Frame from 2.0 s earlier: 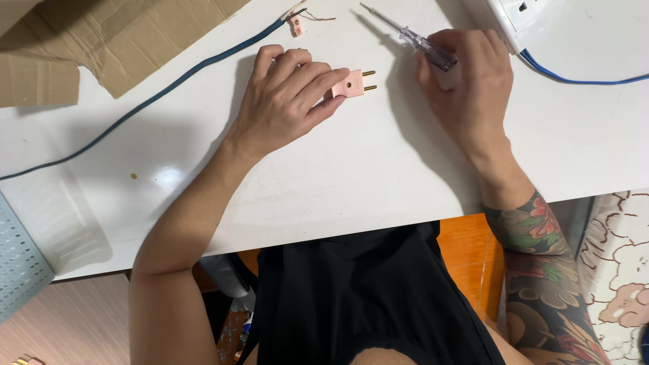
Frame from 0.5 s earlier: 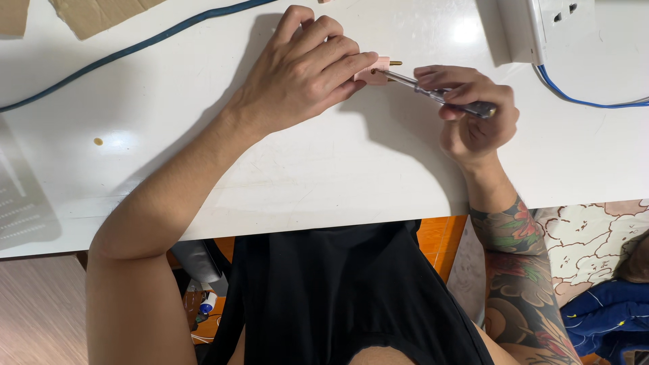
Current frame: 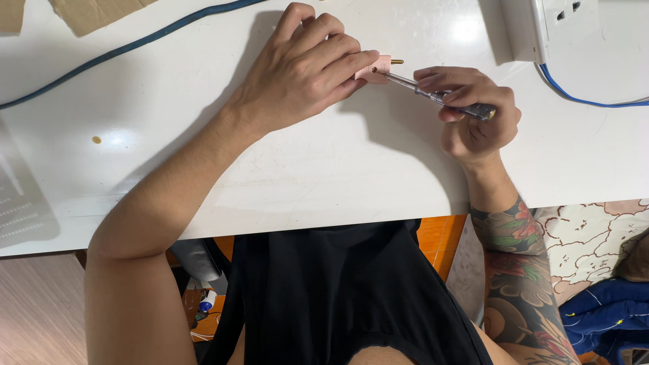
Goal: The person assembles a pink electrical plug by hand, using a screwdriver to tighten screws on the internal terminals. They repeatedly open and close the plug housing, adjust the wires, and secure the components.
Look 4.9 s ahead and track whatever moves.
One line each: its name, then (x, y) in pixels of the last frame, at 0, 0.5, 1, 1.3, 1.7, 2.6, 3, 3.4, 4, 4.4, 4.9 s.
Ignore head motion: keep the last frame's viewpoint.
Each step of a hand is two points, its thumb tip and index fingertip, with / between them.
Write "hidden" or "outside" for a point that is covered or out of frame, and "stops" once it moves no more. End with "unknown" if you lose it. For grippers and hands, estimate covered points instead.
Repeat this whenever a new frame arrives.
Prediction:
clear-handled tester screwdriver: (434, 95) (432, 95) (436, 95) (447, 82) (469, 36) outside stops
pink plug cover: (374, 69) (373, 69) (374, 69) (376, 70) (379, 79) (381, 80) (381, 79) (379, 75) (414, 25) (427, 23) (429, 27)
brass plug pin: (396, 62) (397, 62) (397, 61) (398, 63) (399, 62) (401, 64) (403, 48) (404, 33) (405, 12) (412, 9) (412, 9)
left hand: (367, 59)/(372, 53) (363, 58)/(373, 51) (360, 60)/(375, 51) (368, 73)/(372, 49) (328, 4)/(324, 12) (373, 86)/(356, 72) (371, 80)/(353, 69) (339, 77)/(353, 66) (335, 18)/(323, 5) outside outside
right hand: (451, 105)/(460, 101) (448, 105)/(456, 101) (451, 110)/(463, 104) (457, 105)/(467, 93) (469, 57)/(475, 49) (426, 62)/(434, 27) (357, 87)/(417, 79) (357, 73)/(404, 78) (398, 30)/(430, 31) (422, 22)/(446, 36) (436, 5)/outside

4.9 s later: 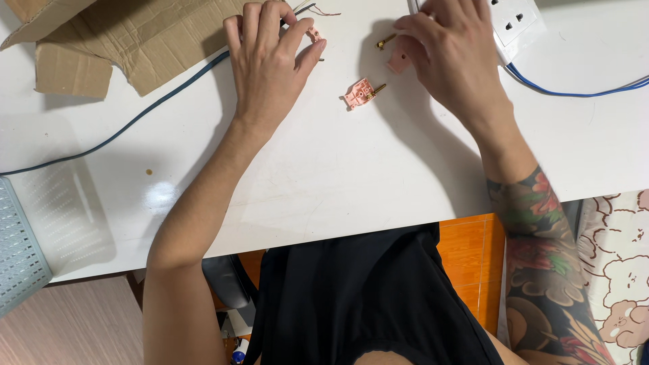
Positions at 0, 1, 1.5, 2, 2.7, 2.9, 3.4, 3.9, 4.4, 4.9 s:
small pink retaining plate: (314, 35) (354, 122) stops
brass plug pin: (385, 42) (367, 80) (365, 83) (365, 82) (371, 84) (373, 83) (372, 85) stops
left hand: (317, 34)/(307, 34) (366, 129)/(361, 112) (358, 119)/(350, 115) (359, 123)/(350, 115) (361, 119)/(351, 110) (359, 114)/(349, 112) (358, 116)/(349, 111) (366, 125)/(359, 103) (365, 85)/(364, 89) (362, 87)/(363, 90)
right hand: (404, 36)/(400, 31) (383, 64)/(382, 70) (375, 73)/(374, 73) (374, 72)/(372, 74) (378, 74)/(378, 74) (380, 76)/(381, 74) (379, 82)/(379, 82) (373, 85)/(377, 81) (374, 92)/(377, 86) (378, 86)/(377, 89)

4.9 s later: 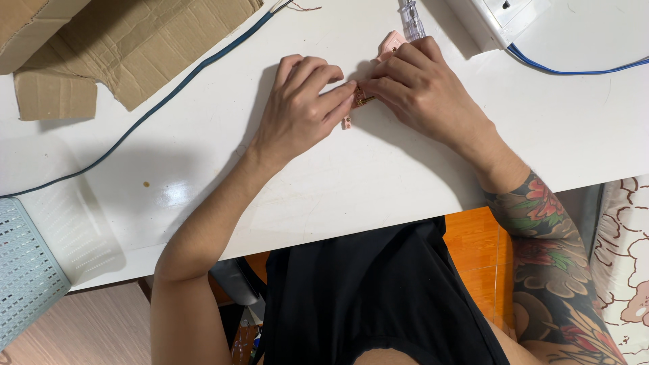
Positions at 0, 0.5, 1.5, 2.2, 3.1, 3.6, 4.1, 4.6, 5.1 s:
clear-handled tester screwdriver: (409, 12) (409, 12) (409, 12) (409, 12) (411, 24) (430, 25) (404, 40) (358, 64) (358, 65)
pink plug base: (358, 96) (351, 94) (345, 95) (345, 94) (348, 95) (348, 96) (344, 94) (335, 86) (335, 86)
small pink retaining plate: (346, 123) (346, 123) (347, 120) (366, 87) (357, 95) (357, 95) (353, 92) (345, 82) (344, 82)
brass plug pin: (361, 84) (362, 84) hidden hidden (367, 86) (367, 86) (362, 82) (352, 73) (352, 73)
left hand: (349, 85)/(351, 88) (349, 99)/(351, 88) (330, 89)/(345, 69) (361, 120)/(342, 51) (358, 116)/(350, 69) (362, 112)/(350, 85) (353, 94)/(339, 86) (346, 85)/(335, 80) (347, 85)/(337, 80)
right hand: (367, 82)/(366, 84) (366, 85)/(367, 81) (349, 122)/(346, 105) (364, 96)/(368, 69) (408, 44)/(403, 36) (436, 39)/(443, 42) (405, 32)/outside (360, 56)/(377, 37) (360, 54)/(372, 42)

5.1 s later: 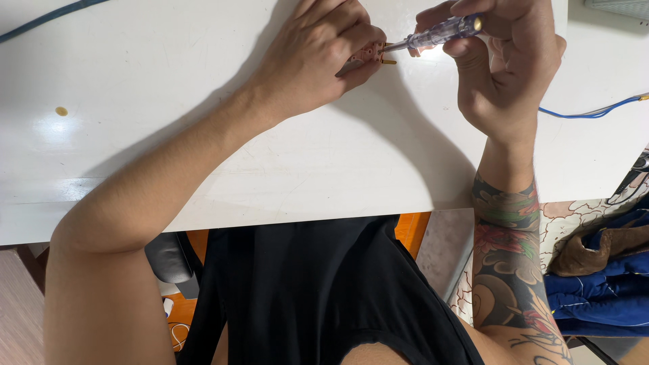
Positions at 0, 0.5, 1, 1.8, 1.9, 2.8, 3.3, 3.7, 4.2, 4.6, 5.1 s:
clear-handled tester screwdriver: (427, 39) (426, 42) (421, 46) (418, 51) (418, 53) (412, 51) (409, 58) (412, 64) (408, 57) stops
right hand: (455, 26)/(466, 17) (458, 28)/(461, 23) (437, 33)/(445, 28) (441, 55)/(422, 41) (426, 47)/(433, 37) (428, 69)/(417, 29) (447, 70)/(417, 51) (454, 85)/(421, 54) (449, 68)/(421, 49) (440, 55)/(418, 52) (433, 77)/(423, 42)

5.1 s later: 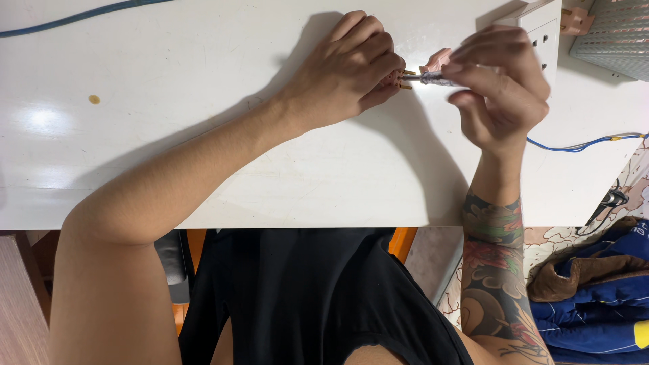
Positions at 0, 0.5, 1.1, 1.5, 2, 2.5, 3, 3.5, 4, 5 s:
clear-handled tester screwdriver: (433, 78) (434, 78) (439, 75) (441, 76) (442, 81) (444, 82) (507, 22) (466, 19) (464, 10) (464, 10)
pink plug cover: (437, 60) (437, 60) (437, 60) (437, 60) (437, 60) (437, 60) (437, 60) (437, 60) (442, 69) (391, 71)
small pink retaining plate: hidden hidden hidden hidden hidden (400, 80) (415, 81) (414, 79) (412, 76) hidden
brass plug pin: (409, 73) (409, 73) (410, 72) (411, 72) (411, 73) (415, 74) (427, 74) (429, 71) (426, 70) hidden
left hand: (403, 80)/(388, 72) (403, 81)/(389, 72) (403, 82)/(389, 69) (402, 83)/(391, 73) (405, 82)/(390, 76) (409, 83)/(399, 69) (402, 32)/(400, 26) (405, 81)/(404, 70) (402, 79)/(404, 66) (377, 82)/(382, 45)
right hand: (454, 101)/(446, 71) (449, 90)/(449, 66) (486, 87)/(463, 64) (463, 82)/(454, 64) (474, 93)/(447, 69) (447, 93)/(465, 71) (519, 50)/(530, 51) (477, 46)/(481, 35) (463, 89)/(458, 58) (400, 82)/(399, 72)

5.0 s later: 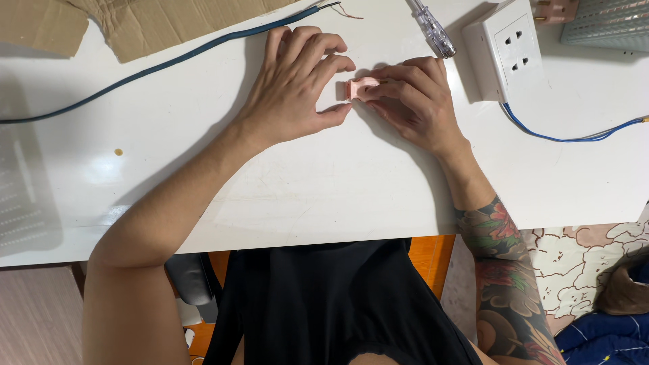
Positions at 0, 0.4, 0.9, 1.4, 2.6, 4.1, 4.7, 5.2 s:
pink plug cover: (362, 88) (362, 88) (363, 89) (365, 88) (392, 97) (394, 99) (383, 81) (384, 84)
pink plug base: (358, 93) (360, 93) (362, 93) (365, 93) (390, 102) (392, 104) (380, 86) (381, 89)
brass plug pin: hidden hidden hidden hidden (414, 90) (409, 76) (392, 54) (394, 57)
left hand: (349, 100)/(345, 68) (350, 96)/(344, 71) (353, 98)/(344, 65) (339, 59)/(329, 64) (377, 118)/(381, 118) (384, 88)/(385, 105) (366, 75)/(374, 91) (376, 73)/(381, 85)
right hand: (369, 97)/(366, 89) (367, 98)/(372, 83) (371, 102)/(378, 81) (385, 95)/(381, 80) (393, 124)/(397, 119) (401, 102)/(402, 93) (378, 106)/(387, 91) (380, 100)/(387, 99)

